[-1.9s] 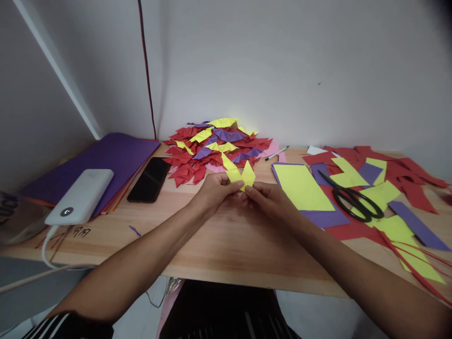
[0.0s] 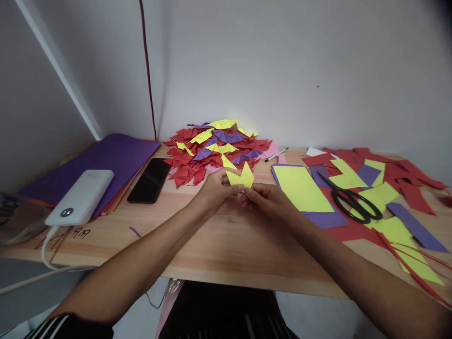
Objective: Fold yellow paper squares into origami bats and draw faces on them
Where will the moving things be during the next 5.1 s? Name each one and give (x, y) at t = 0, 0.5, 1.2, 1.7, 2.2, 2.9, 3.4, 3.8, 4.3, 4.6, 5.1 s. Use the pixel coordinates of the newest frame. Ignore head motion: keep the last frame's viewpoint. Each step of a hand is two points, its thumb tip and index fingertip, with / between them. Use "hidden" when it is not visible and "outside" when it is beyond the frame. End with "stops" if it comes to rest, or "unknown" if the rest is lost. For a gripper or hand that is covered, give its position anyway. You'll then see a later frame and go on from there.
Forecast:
left hand: (248, 187)/(240, 175) (246, 182)/(238, 181) (243, 191)/(238, 185) (245, 192)/(243, 185) (239, 182)/(235, 174) (242, 189)/(243, 190) (240, 180)/(239, 189) (242, 184)/(241, 190) (245, 185)/(243, 190) (244, 187)/(246, 192) (247, 192)/(247, 194)
right hand: (243, 190)/(243, 203) (244, 188)/(244, 201) (251, 187)/(248, 179) (252, 187)/(253, 188) (253, 185)/(253, 171) (251, 185)/(250, 178) (248, 190)/(245, 179) (251, 188)/(246, 187) (250, 188)/(246, 189) (249, 191)/(244, 190) (251, 189)/(250, 192)

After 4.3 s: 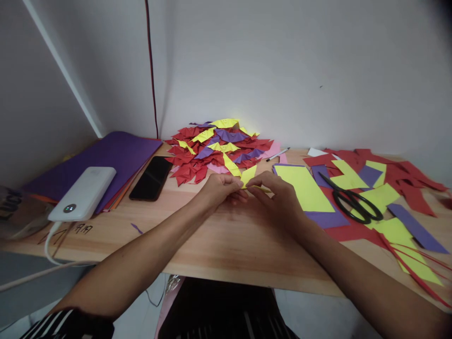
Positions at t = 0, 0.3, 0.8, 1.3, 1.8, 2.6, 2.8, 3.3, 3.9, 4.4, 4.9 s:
partly folded yellow origami paper: (248, 179) (248, 180) (249, 181) (250, 181) (251, 179) (250, 181) (250, 180) (251, 182) (254, 184) stops
left hand: (246, 184)/(244, 189) (246, 186)/(247, 191) (248, 191)/(248, 193) (246, 192)/(249, 196) (249, 186)/(249, 191) (250, 190)/(245, 196) (248, 187)/(244, 194) (250, 191)/(244, 199) (253, 190)/(247, 197) (254, 189)/(246, 198) (251, 186)/(246, 196)
right hand: (251, 187)/(248, 188) (251, 189)/(246, 188) (252, 188)/(251, 191) (253, 189)/(251, 191) (253, 184)/(254, 185) (252, 186)/(257, 194) (251, 187)/(252, 191) (251, 188)/(249, 195) (250, 187)/(247, 197) (247, 192)/(249, 203) (250, 186)/(255, 200)

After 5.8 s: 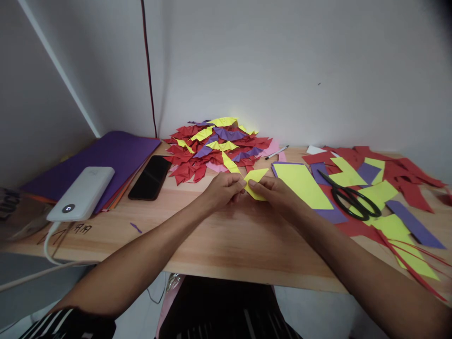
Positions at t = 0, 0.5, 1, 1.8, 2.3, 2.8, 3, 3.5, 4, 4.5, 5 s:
partly folded yellow origami paper: (254, 183) (256, 180) (250, 179) (249, 176) (250, 183) (251, 185) (253, 185) (252, 182) (248, 186) (250, 190) (247, 189)
left hand: (248, 182)/(242, 193) (237, 184)/(247, 178) (244, 182)/(242, 189) (246, 184)/(242, 189) (245, 191)/(242, 197) (246, 192)/(241, 199) (246, 191)/(243, 198) (244, 174)/(244, 188) (245, 181)/(241, 185) (248, 187)/(249, 187) (245, 182)/(244, 186)
right hand: (248, 183)/(258, 195) (250, 179)/(262, 194) (264, 164)/(253, 190) (251, 182)/(252, 182) (249, 188)/(246, 188) (247, 188)/(250, 193) (248, 185)/(253, 193) (254, 182)/(250, 184) (258, 173)/(258, 166) (253, 182)/(251, 182) (251, 183)/(243, 179)

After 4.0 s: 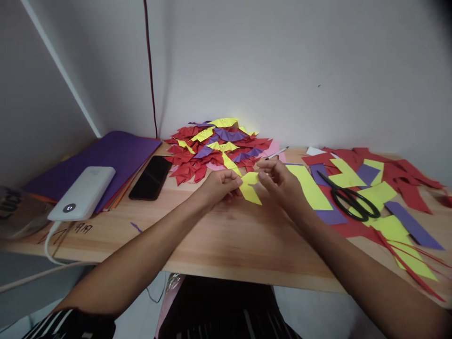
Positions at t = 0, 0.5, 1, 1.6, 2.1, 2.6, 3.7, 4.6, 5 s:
partly folded yellow origami paper: (249, 186) (251, 191) (247, 190) (244, 192) (241, 191) (243, 194) (249, 172) (245, 182) (243, 184)
left hand: (246, 181)/(241, 185) (248, 187)/(250, 188) (245, 183)/(245, 186) (244, 184)/(240, 188) (247, 182)/(244, 184) (246, 188)/(240, 181) (248, 182)/(251, 182) (243, 189)/(242, 189) (240, 189)/(241, 191)
right hand: (259, 174)/(258, 167) (254, 183)/(252, 183) (252, 184)/(244, 179) (255, 185)/(242, 181) (259, 182)/(247, 183) (248, 190)/(246, 187) (255, 178)/(254, 185) (247, 190)/(252, 200) (245, 197)/(252, 202)

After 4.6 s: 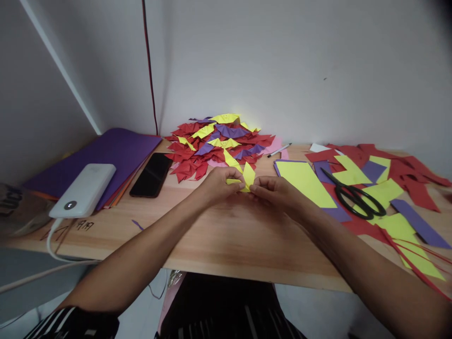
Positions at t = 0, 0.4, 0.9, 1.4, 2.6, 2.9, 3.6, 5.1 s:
left hand: (244, 186)/(243, 186) (241, 186)/(242, 188) (240, 186)/(241, 188) (245, 178)/(243, 179) stops
right hand: (248, 187)/(253, 197) (246, 194)/(253, 199) (245, 194)/(253, 199) (250, 184)/(252, 184) (252, 182)/(252, 183) (253, 181)/(253, 184) (254, 180)/(255, 183) (247, 185)/(255, 193)

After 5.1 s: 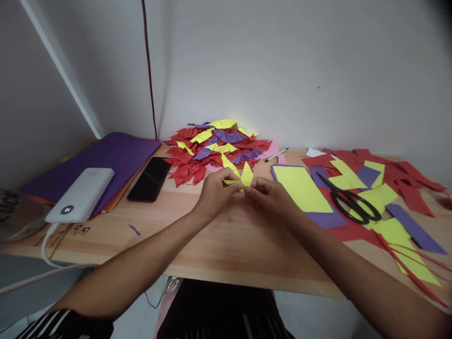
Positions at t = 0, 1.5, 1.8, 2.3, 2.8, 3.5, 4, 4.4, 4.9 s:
left hand: (243, 185)/(239, 186) (247, 186)/(241, 195) (244, 188)/(243, 193) (246, 187)/(242, 189) (242, 189)/(240, 188) (239, 189)/(234, 197) (237, 189)/(238, 195) (241, 191)/(237, 197) (238, 190)/(234, 198)

